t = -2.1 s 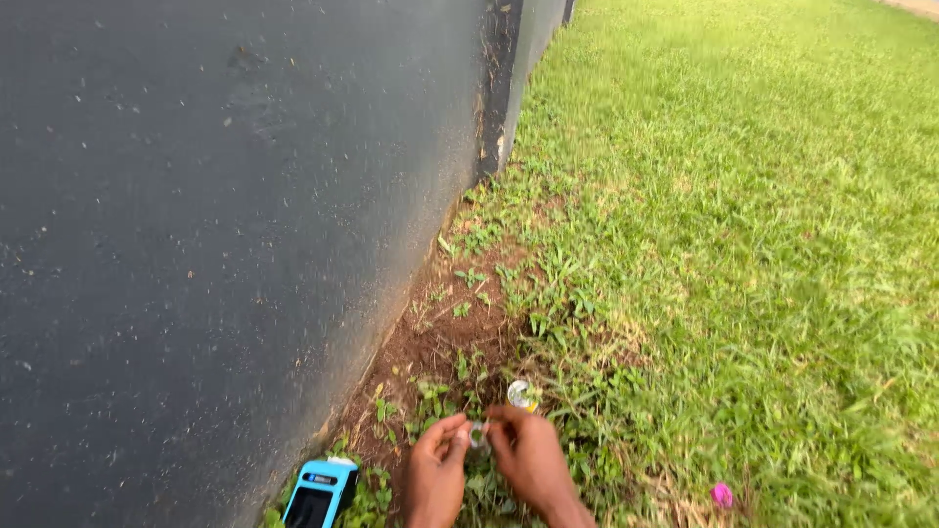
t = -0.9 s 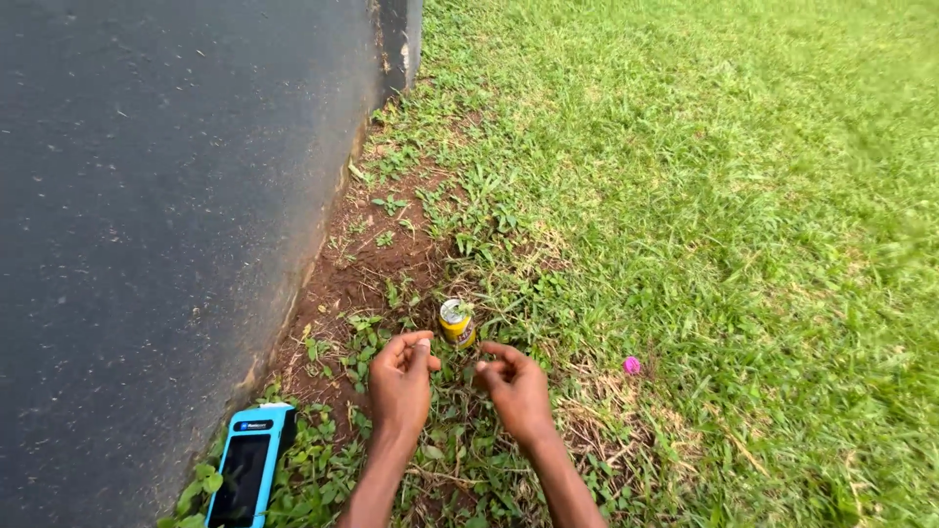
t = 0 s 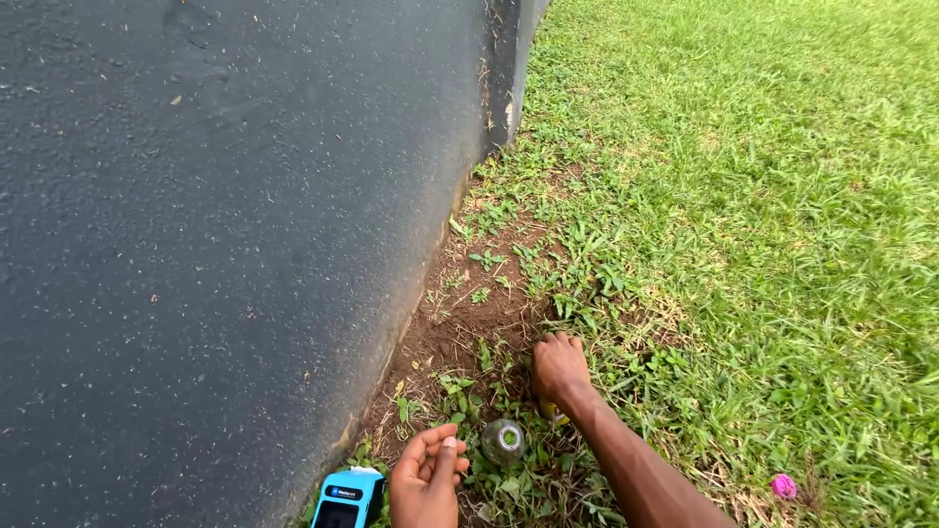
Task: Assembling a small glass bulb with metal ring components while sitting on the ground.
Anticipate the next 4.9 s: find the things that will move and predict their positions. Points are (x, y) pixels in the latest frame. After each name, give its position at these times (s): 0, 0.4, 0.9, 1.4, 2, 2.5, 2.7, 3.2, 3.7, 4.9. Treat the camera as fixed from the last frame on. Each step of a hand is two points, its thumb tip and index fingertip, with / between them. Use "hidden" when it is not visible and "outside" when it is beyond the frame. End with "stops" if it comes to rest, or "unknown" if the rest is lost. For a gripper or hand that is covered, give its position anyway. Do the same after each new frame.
left hand: (450, 442)/(452, 431) (451, 435)/(451, 422) (448, 437)/(449, 423) (447, 442)/(448, 428) (449, 447)/(452, 434) (485, 440)/(486, 430) (506, 440)/(504, 430) (536, 439)/(539, 442) (494, 451)/(497, 445) (497, 466)/(492, 449)
right hand: (542, 363)/(546, 365) (537, 355)/(537, 367) (551, 360)/(550, 362) (576, 384)/(585, 387) (532, 332)/(532, 333) (520, 423)/(515, 408) (533, 424)/(530, 414) (550, 446)/(548, 425) (531, 435)/(526, 431) (510, 457)/(505, 443)

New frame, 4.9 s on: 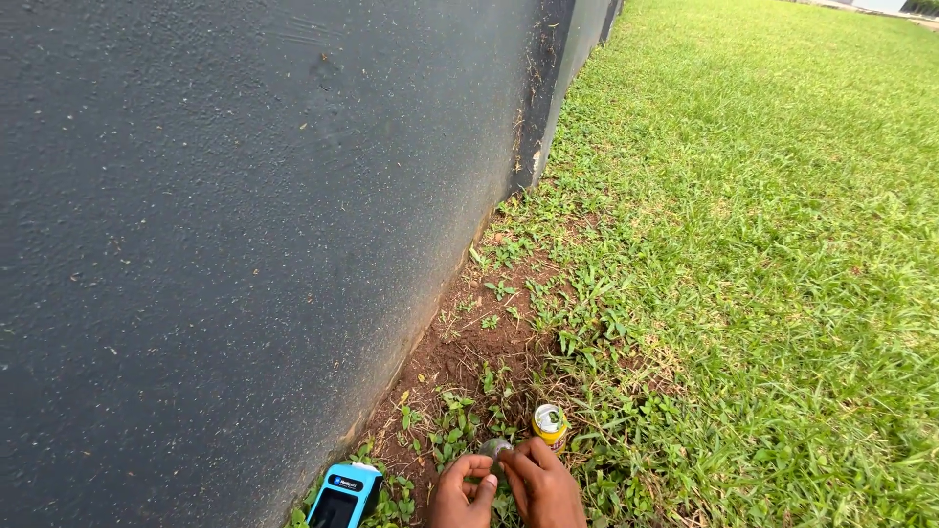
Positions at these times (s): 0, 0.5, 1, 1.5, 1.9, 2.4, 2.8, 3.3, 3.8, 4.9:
left hand: (492, 479)/(488, 464) (489, 483)/(486, 466) (493, 462)/(491, 446) (520, 416)/(528, 405) (542, 341)/(551, 316) (539, 299)/(582, 262) (539, 263)/(576, 205) (499, 260)/(525, 187) (506, 277)/(540, 170) (528, 297)/(549, 257)
right hand: (507, 469)/(504, 455) (512, 475)/(512, 457) (514, 475)/(516, 454) (534, 417)/(539, 395) (587, 353)/(601, 304) (605, 312)/(613, 259) (577, 299)/(595, 234) (613, 299)/(621, 228) (583, 303)/(602, 218) (429, 452)/(433, 445)

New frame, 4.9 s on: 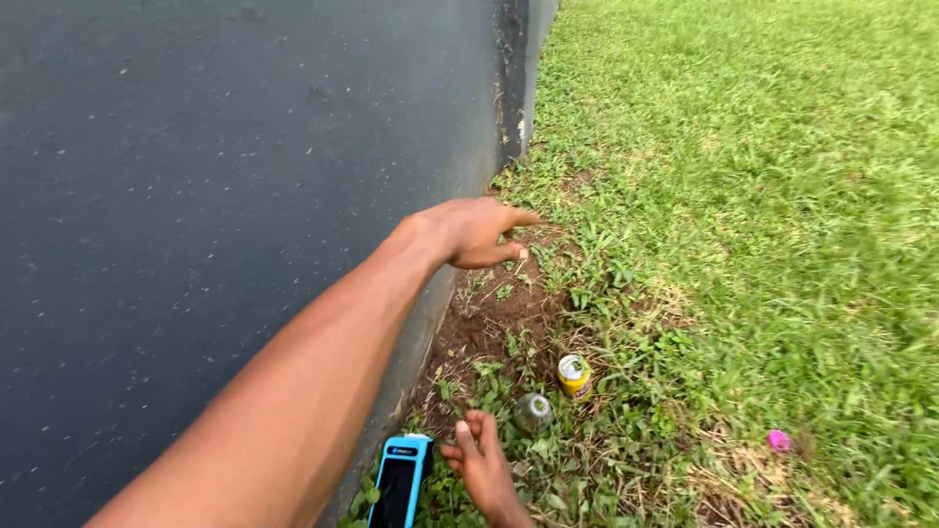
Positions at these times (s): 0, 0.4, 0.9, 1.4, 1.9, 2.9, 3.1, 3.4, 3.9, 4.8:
left hand: (524, 257)/(537, 216) (514, 280)/(529, 242) (502, 276)/(522, 235) (497, 276)/(521, 239) (502, 273)/(522, 234) (506, 265)/(516, 255) (503, 265)/(500, 268) (541, 290)/(520, 299) (515, 399)/(520, 396) (518, 377)/(565, 350)
right hand: (463, 423)/(465, 417) (454, 431)/(455, 424) (438, 434)/(451, 416) (498, 376)/(491, 371) (530, 328)/(516, 323) (595, 354)/(595, 345) (609, 369)/(611, 358) (610, 372)/(610, 361) (558, 393)/(554, 384) (583, 367)/(590, 340)

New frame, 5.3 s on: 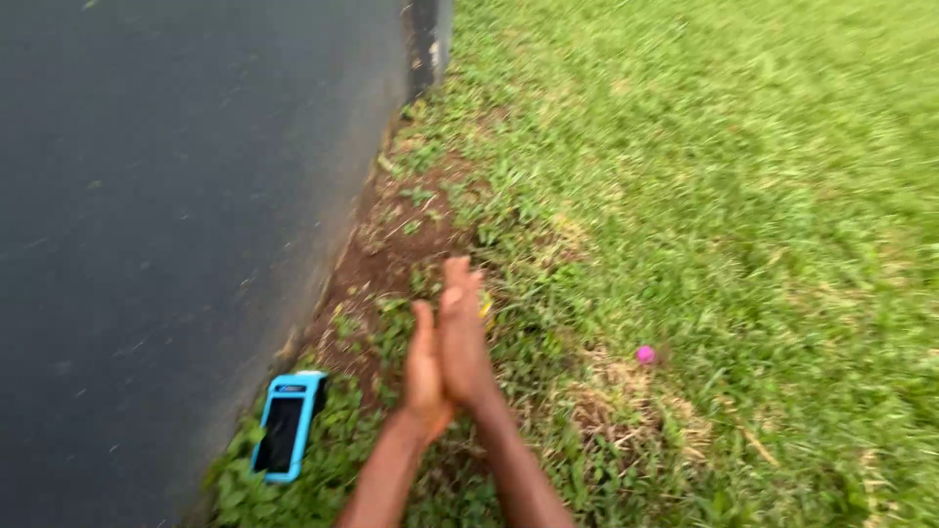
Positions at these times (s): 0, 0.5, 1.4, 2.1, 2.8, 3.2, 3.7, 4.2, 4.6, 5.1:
small green grass blade: hidden hidden hidden (529, 343) (490, 366) (487, 362) (465, 360) (443, 358) (440, 366) (442, 354)
left hand: (412, 313)/(453, 283) (379, 299)/(416, 272) (471, 350)/(484, 346) (510, 353)/(505, 339) (482, 365)/(482, 362) (476, 372)/(476, 371) (441, 354)/(438, 347) (433, 351)/(432, 347) (431, 350)/(430, 348) (422, 351)/(422, 351)
right hand: (453, 296)/(457, 261) (446, 321)/(457, 288) (571, 344)/(576, 331) (548, 346)/(548, 344) (495, 371)/(500, 376) (501, 354)/(493, 357) (513, 351)/(507, 357) (450, 366)/(456, 354) (448, 375)/(453, 375) (457, 331)/(457, 331)

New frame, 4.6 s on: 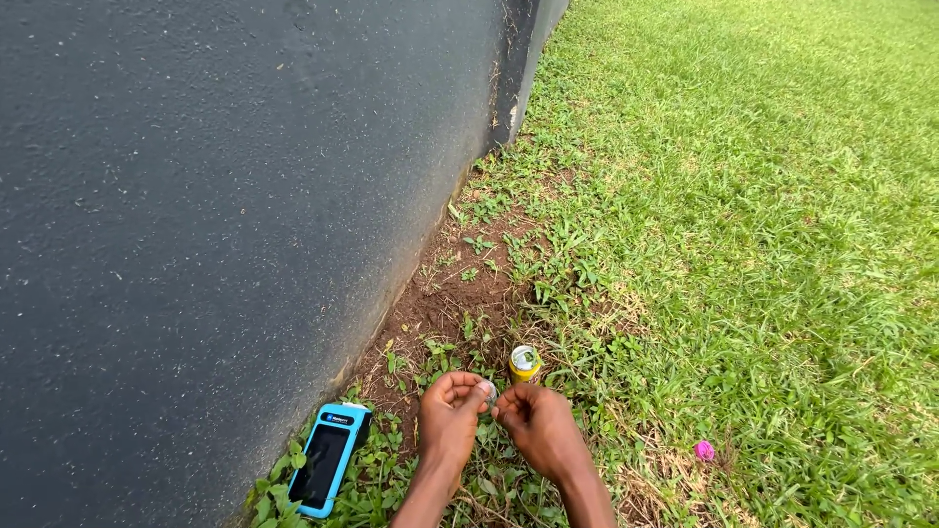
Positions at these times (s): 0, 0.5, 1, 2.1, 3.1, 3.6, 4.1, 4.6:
small green grass blade: (491, 403) (494, 392) (496, 382) (480, 393) stops
left hand: (486, 386)/(484, 384) (475, 386)/(475, 385) (460, 390)/(460, 389) (475, 390)/(473, 389) (471, 393)/(470, 398) stops
right hand: (498, 414)/(502, 415) (514, 372)/(513, 372) (500, 380)/(505, 379) (482, 401)/(488, 399) (483, 389)/(482, 386) stops

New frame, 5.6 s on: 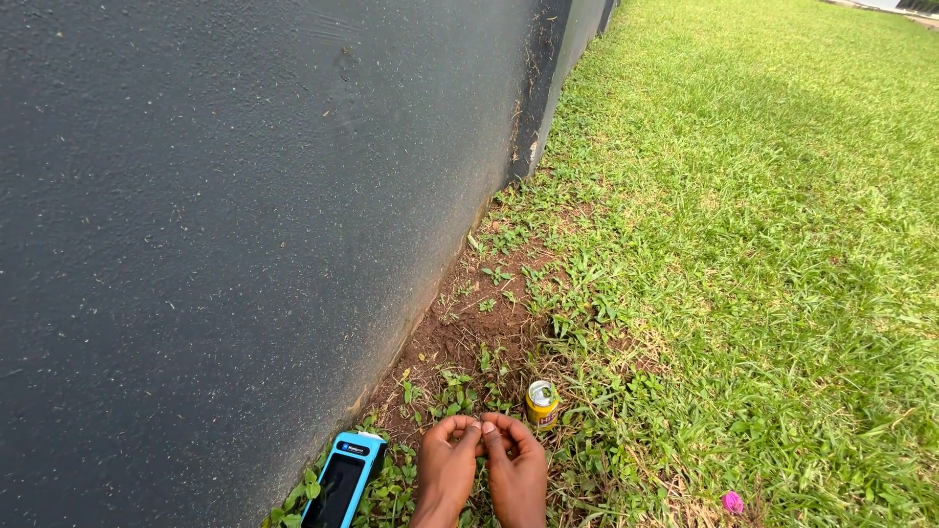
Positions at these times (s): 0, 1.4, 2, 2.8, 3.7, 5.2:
small green grass blade: (481, 424) (512, 426) (514, 425) hidden hidden hidden
left hand: (478, 424)/(483, 428) (489, 444)/(491, 453) (480, 441)/(485, 449) (510, 440)/(503, 459) (596, 457)/(595, 459) (617, 494)/(613, 496)
right hand: (487, 428)/(484, 418) (524, 428)/(522, 423) (523, 428)/(524, 423) (651, 429)/(652, 417) (631, 462)/(607, 440) (630, 519)/(627, 506)

